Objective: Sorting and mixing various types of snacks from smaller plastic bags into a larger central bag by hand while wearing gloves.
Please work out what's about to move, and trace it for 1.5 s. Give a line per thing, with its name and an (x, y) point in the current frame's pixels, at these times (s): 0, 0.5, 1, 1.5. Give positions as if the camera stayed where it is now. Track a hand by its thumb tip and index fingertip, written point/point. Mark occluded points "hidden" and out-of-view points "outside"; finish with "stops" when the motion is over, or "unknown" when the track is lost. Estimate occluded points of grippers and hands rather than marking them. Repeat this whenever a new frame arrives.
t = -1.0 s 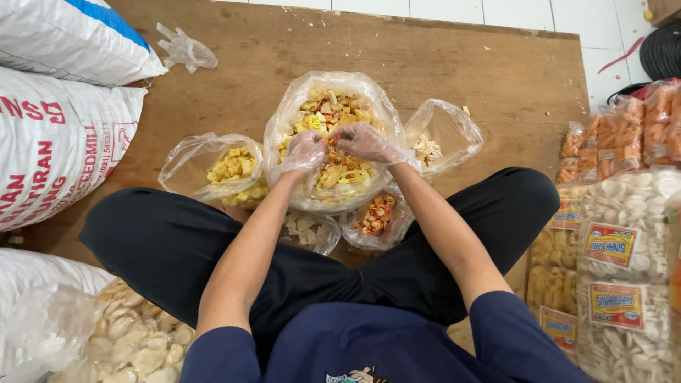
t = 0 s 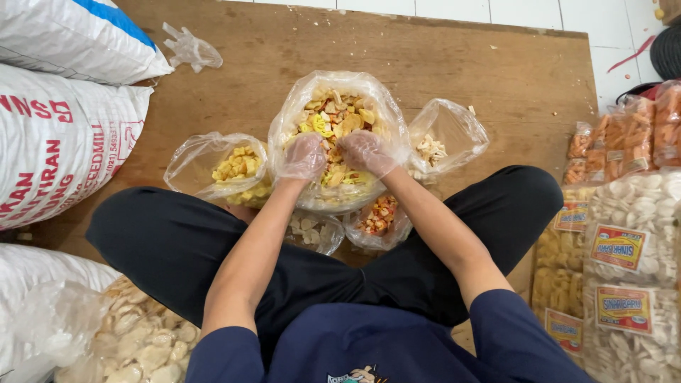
right hand: (348, 152)/(345, 148) (348, 149)/(349, 147) (338, 145)/(337, 145) (348, 135)/(357, 131)

